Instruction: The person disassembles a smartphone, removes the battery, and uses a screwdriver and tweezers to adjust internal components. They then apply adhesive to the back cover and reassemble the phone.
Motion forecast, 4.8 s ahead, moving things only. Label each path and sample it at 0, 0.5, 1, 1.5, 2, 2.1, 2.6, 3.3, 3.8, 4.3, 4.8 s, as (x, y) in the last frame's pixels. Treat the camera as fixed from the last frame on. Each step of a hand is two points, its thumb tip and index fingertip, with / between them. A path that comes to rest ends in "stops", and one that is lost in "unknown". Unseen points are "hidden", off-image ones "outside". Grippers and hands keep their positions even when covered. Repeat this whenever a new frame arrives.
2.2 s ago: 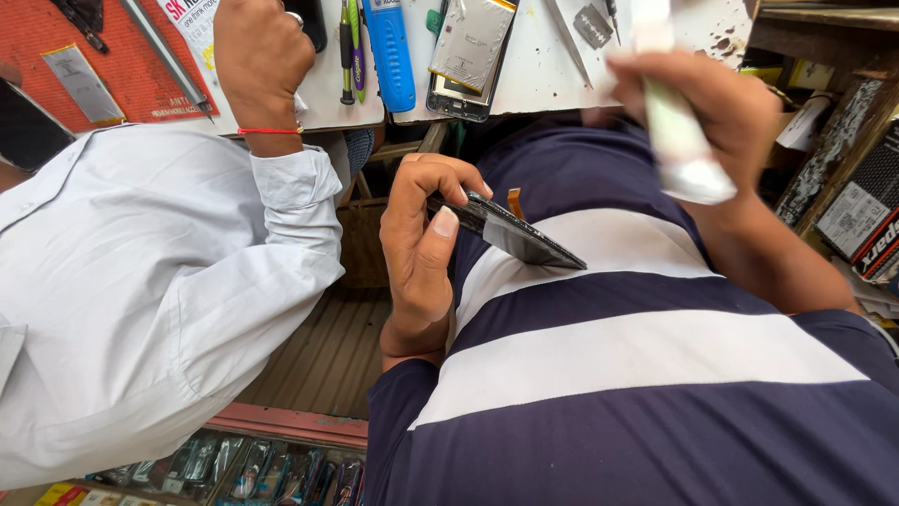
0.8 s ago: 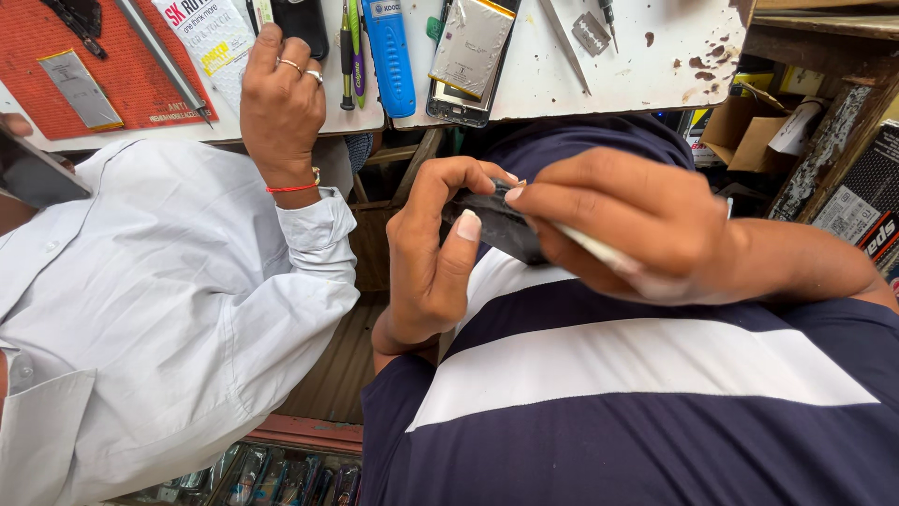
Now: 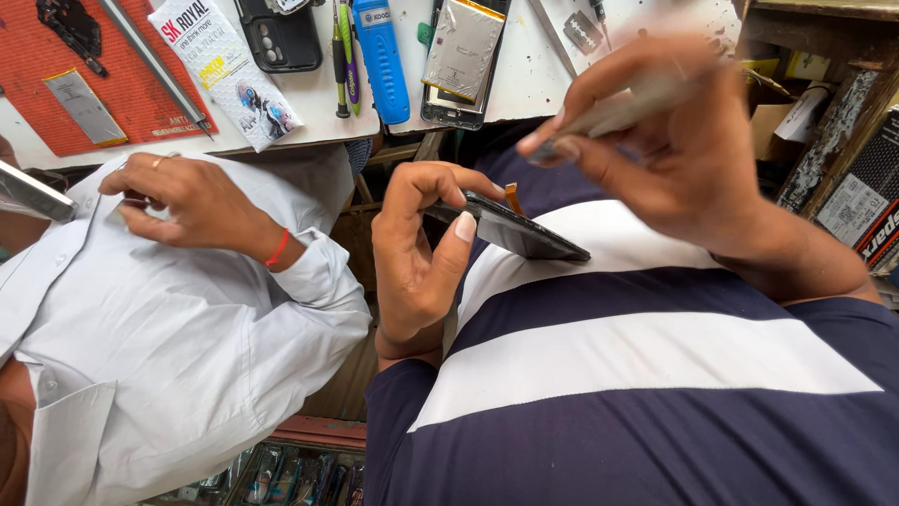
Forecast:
cracked black phone screen assembly: (514, 229) (514, 220) (514, 223) (508, 224) (512, 227) (512, 227) (508, 220) (511, 218) (515, 215) (533, 216) (520, 190)
flat metal pry tool: (629, 107) (622, 151) (604, 162) (566, 204) (580, 220) (580, 213) (626, 194) (619, 232) (608, 241) (594, 252) (640, 233)
left hand: (465, 219)/(457, 206) (444, 207)/(445, 184) (454, 212)/(460, 190) (458, 211)/(463, 178) (460, 221)/(464, 190) (461, 222)/(463, 185) (456, 217)/(461, 186) (485, 183)/(461, 183) (495, 177)/(474, 176) (517, 158)/(493, 158) (513, 123)/(491, 125)
right hand: (564, 153)/(569, 98) (584, 184)/(579, 149) (543, 175)/(555, 156) (519, 209)/(510, 178) (521, 211)/(507, 190) (520, 212)/(503, 189) (542, 200)/(546, 176) (544, 216)/(547, 199) (542, 215)/(546, 198) (550, 218)/(554, 189) (547, 221)/(557, 157)

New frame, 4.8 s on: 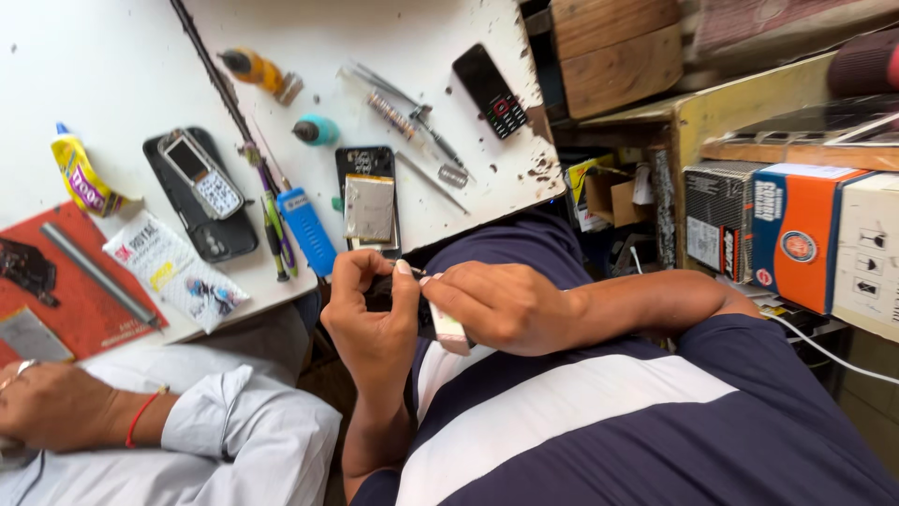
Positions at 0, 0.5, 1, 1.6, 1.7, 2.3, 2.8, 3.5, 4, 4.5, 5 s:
cracked black phone screen assembly: (419, 306) (417, 308) (419, 325) (416, 329) (417, 329) (415, 330) (396, 344) (384, 327) (407, 316) (421, 288) (423, 302)
flat metal pry tool: (444, 320) (446, 313) (462, 245) (477, 299) (477, 303) (477, 249) (439, 136) (447, 109) stops
razor blade: (452, 176) (452, 176) (452, 176) (452, 176) (452, 176) (452, 176) (452, 176) (474, 203) (493, 157) (368, 244) (377, 259)
left hand: (400, 262)/(384, 267) (393, 259)/(378, 264) (382, 277)/(369, 279) (383, 288)/(370, 290) (387, 290)/(373, 290) (373, 295)/(358, 299) (336, 312)/(324, 317) (323, 286)/(313, 294) (337, 278)/(332, 276) (349, 265)/(345, 255) (357, 281)/(359, 275)
right hand: (443, 323)/(429, 279) (439, 308)/(425, 276) (435, 281)/(425, 266) (433, 297)/(429, 288) (432, 300)/(428, 290) (453, 248)/(446, 243) (472, 163)/(460, 138) (494, 220)/(470, 212) (501, 156)/(485, 149) (403, 254)/(384, 239) (399, 266)/(383, 252)

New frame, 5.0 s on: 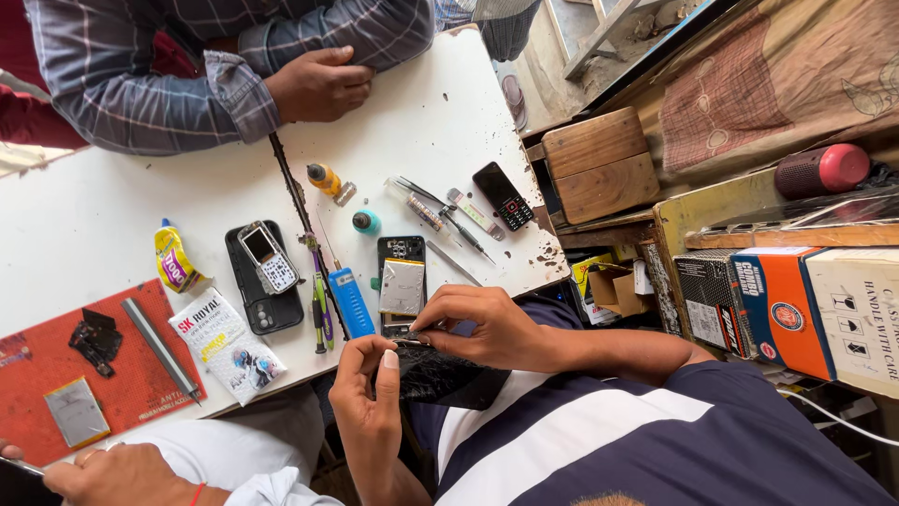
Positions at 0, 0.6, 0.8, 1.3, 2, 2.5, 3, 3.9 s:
cracked black phone screen assembly: (444, 377) (425, 377) (421, 380) (392, 393) (397, 384) (397, 383) (415, 379) (415, 380)
razor blade: (407, 337) (409, 343) (409, 342) (390, 366) (400, 359) (401, 358) (406, 355) (409, 353)
left hand: (390, 355)/(392, 350) (382, 353)/(385, 352) (372, 352)/(380, 346) (334, 380)/(372, 366) (354, 380)/(388, 362) (349, 383)/(391, 361) (340, 384)/(387, 368) (356, 378)/(395, 363)
right hand: (426, 341)/(415, 328) (429, 338)/(422, 325) (427, 339)/(422, 325) (417, 360)/(411, 353) (425, 358)/(421, 353) (427, 361)/(421, 356) (434, 358)/(423, 347) (434, 358)/(427, 348)

